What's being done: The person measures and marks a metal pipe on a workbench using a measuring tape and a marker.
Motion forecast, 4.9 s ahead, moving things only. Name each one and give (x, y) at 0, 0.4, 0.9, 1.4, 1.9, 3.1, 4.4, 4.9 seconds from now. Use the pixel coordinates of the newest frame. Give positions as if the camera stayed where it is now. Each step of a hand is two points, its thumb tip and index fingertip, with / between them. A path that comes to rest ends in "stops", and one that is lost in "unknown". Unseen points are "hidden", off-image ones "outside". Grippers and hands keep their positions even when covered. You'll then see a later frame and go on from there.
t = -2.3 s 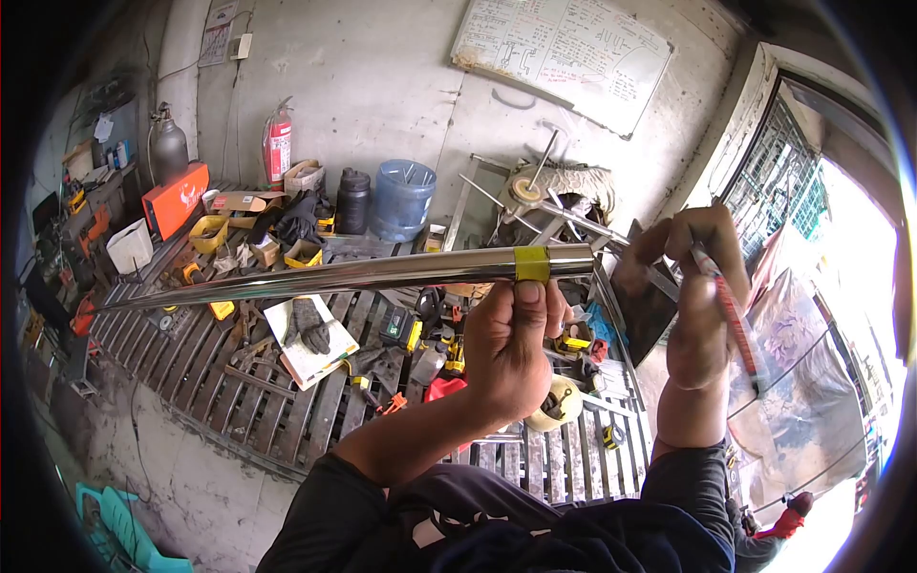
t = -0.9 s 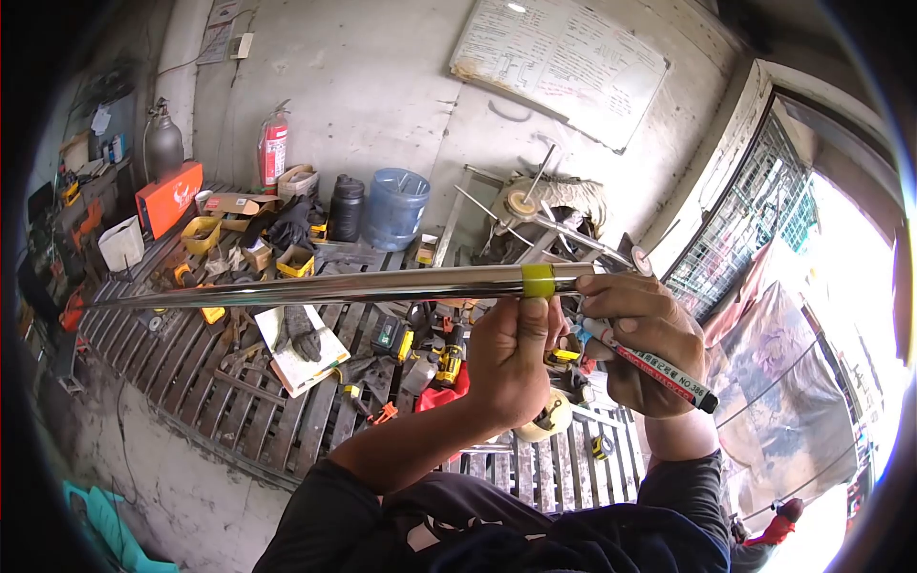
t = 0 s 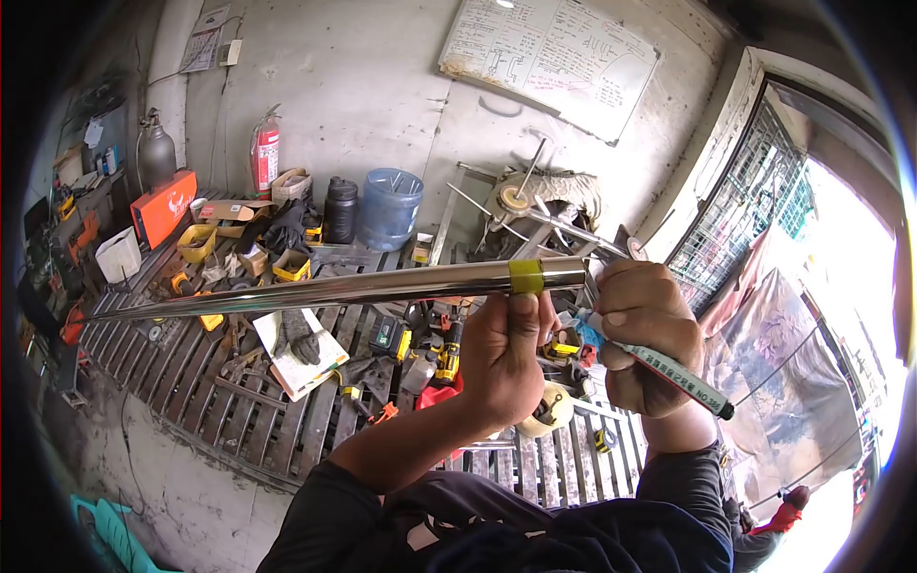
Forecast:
marker pen: (668, 371) (637, 374) (628, 374) (630, 369) (642, 348) (705, 229) (540, 199) (544, 180)
right hand: (578, 354)/(604, 323) (570, 371)/(592, 323) (572, 367)/(587, 318) (572, 359)/(585, 315) (566, 337)/(593, 300) (701, 229)/(679, 200) (526, 208)/(538, 216) (528, 199)/(543, 190)

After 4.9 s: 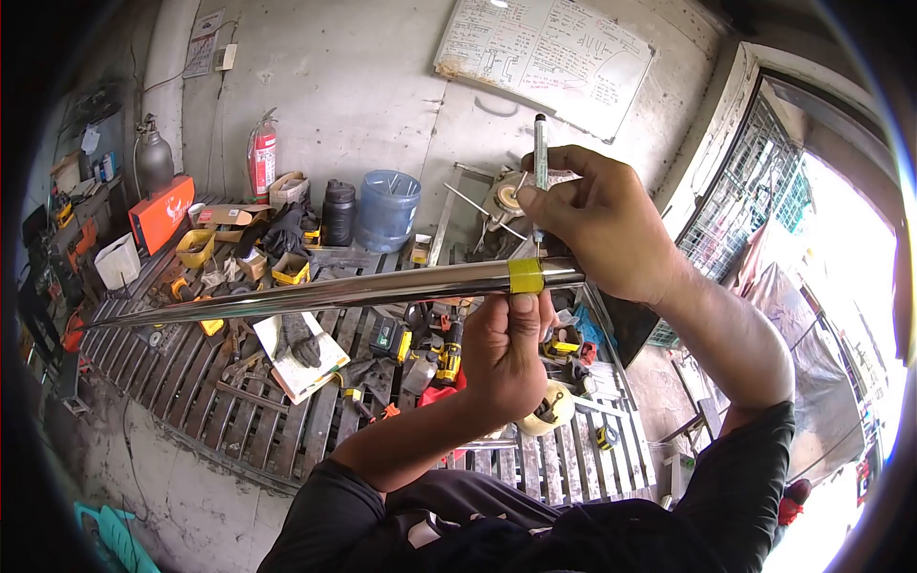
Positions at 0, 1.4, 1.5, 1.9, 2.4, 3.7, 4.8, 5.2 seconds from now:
marker pen: (540, 179) (567, 159) (571, 159) (582, 170) (598, 173) (598, 192) (557, 172) (546, 186)
right hand: (525, 198)/(539, 188) (543, 193)/(548, 152) (548, 197)/(551, 151) (551, 219)/(560, 159) (562, 218)/(573, 158) (558, 244)/(574, 171) (542, 181)/(545, 182) (532, 193)/(531, 196)

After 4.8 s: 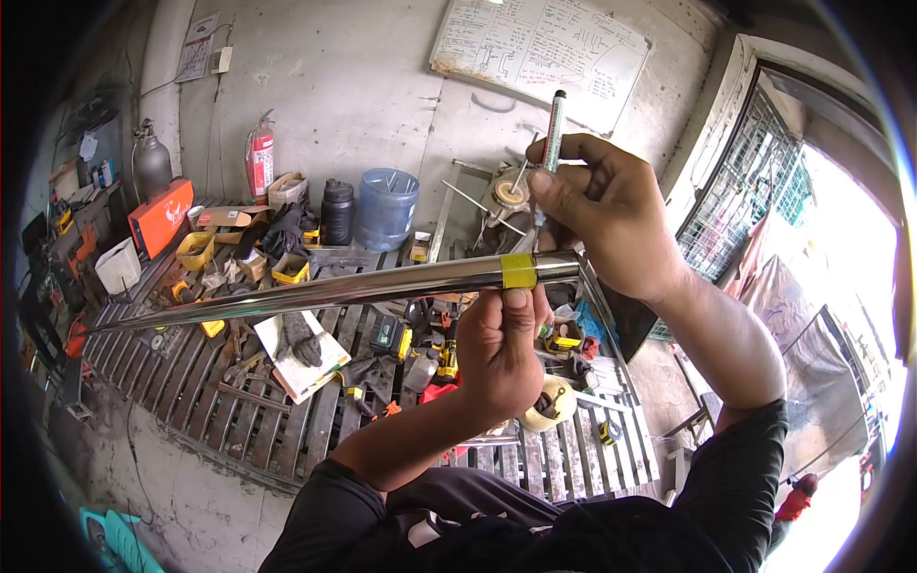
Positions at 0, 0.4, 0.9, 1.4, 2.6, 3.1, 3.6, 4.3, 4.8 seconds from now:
long shiny metal pipe: (330, 291) (329, 291) (330, 291) (329, 295) (323, 287) (324, 288) (317, 276) (265, 311) (252, 396)
yellow measuring tape strip: (519, 271) (518, 271) (517, 270) (520, 274) (296, 258) (299, 257) (310, 239) (349, 261) (415, 363)
marker pen: (549, 165) (539, 179) (530, 200) (605, 155) (652, 277) (668, 296) (623, 247) hidden hidden
left hand: (520, 292)/(538, 315) (521, 291)/(535, 317) (519, 292)/(538, 315) (520, 299)/(537, 321) (311, 283)/(351, 279) (308, 290)/(337, 274) (316, 263)/(356, 278) (368, 291)/(392, 329) (433, 406)/(441, 422)
right hand: (533, 174)/(537, 176) (525, 186)/(525, 190) (515, 207)/(527, 239) (586, 167)/(563, 166) (571, 272)/(619, 251) (574, 285)/(637, 256) (561, 236)/(593, 233) (579, 261)/(576, 251) (541, 393)/(546, 400)

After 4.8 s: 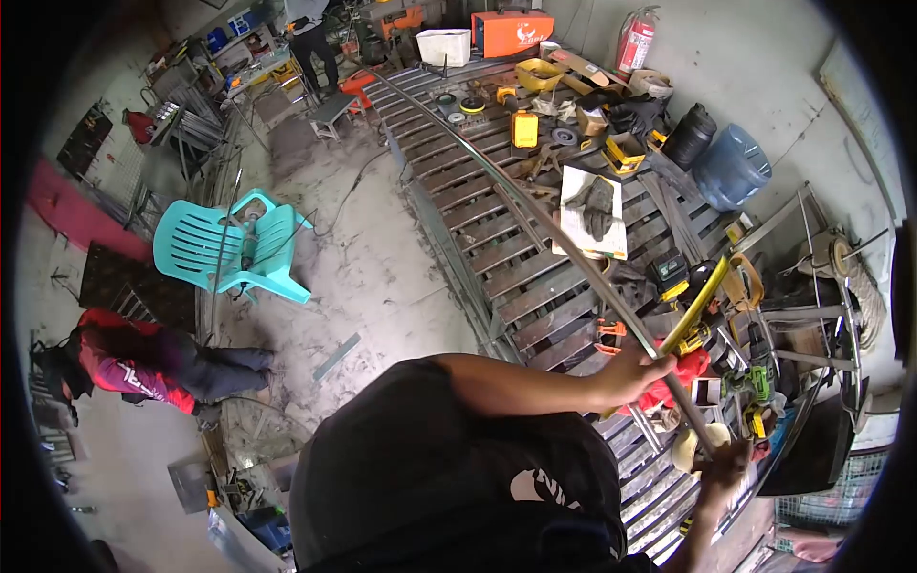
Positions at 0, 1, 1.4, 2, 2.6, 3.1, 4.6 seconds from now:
long shiny metal pipe: (537, 212) (498, 261) stops
yellow measuring tape strip: (691, 315) (549, 288) (556, 346) (560, 351) (587, 352) stops
marker pen: hidden hidden (656, 475) (662, 474) (678, 459) (670, 469) hidden
left hand: (672, 363)/(660, 380) (526, 317)/(523, 294) (539, 335)/(550, 326) (547, 339)/(557, 329) (595, 357)/(607, 344) (543, 385)/(551, 381) (382, 381)/(379, 382)
right hand: (731, 443)/(726, 452) (621, 430)/(626, 442) (659, 463)/(639, 471) (661, 460)/(660, 462) (679, 454)/(667, 454) (675, 464)/(669, 460) (507, 561)/(504, 561)

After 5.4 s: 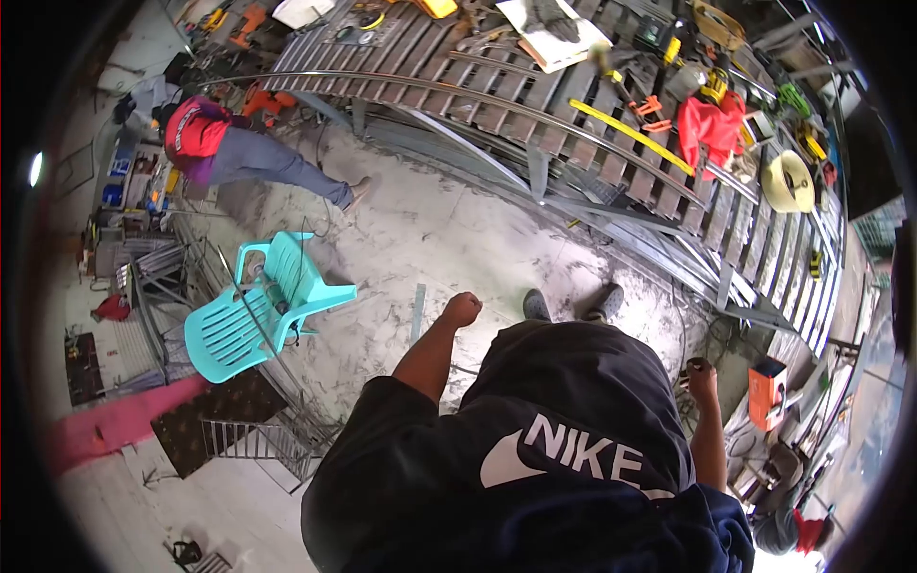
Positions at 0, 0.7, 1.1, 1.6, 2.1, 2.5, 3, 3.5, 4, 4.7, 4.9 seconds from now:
marker pen: hidden hidden hidden hidden hidden hidden hidden (803, 190) (815, 230) (795, 185) (799, 195)
pale yellow plastic tub: (788, 182) (788, 182) (788, 182) (788, 182) (788, 182) (788, 182) (788, 182) (791, 181) (800, 210) (793, 210) (792, 209)
left hand: (482, 303)/(476, 304) (469, 316)/(465, 318) (532, 182)/(534, 174) unknown
right hand: (688, 362)/(686, 361) (686, 377)/(686, 374) (748, 242)/(744, 229) unknown

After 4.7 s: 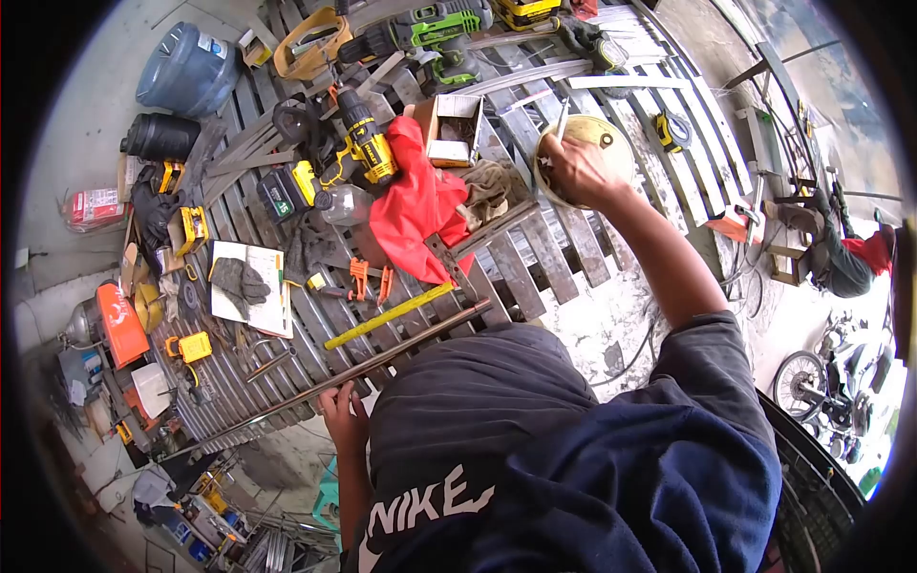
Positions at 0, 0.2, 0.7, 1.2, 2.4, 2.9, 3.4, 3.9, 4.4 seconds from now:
marker pen: (560, 129) (576, 131) (664, 140) (610, 190) hidden hidden (222, 283) (169, 243) (211, 277)
pale yellow plastic tub: (586, 162) (583, 161) (566, 142) stops
gray work glove: (239, 282) (239, 282) (239, 282) (239, 282) (239, 282) (239, 282) (233, 282) (210, 245) (233, 283)
left hand: (353, 397)/(349, 383) (349, 398)/(344, 387) (342, 392)/(337, 379) (354, 411)/(350, 401) (425, 501)/(418, 497) (387, 502)/(382, 497) (347, 504)/(348, 501) (332, 494)/(332, 491) (302, 489)/(302, 486)
right hand: (554, 164)/(549, 148) (570, 161)/(566, 148) (647, 136)/(680, 146) (590, 213)/(592, 211) (318, 399)/(295, 397) (308, 438)/(271, 423) (232, 307)/(234, 294) (187, 264)/(189, 251) (226, 310)/(221, 279)

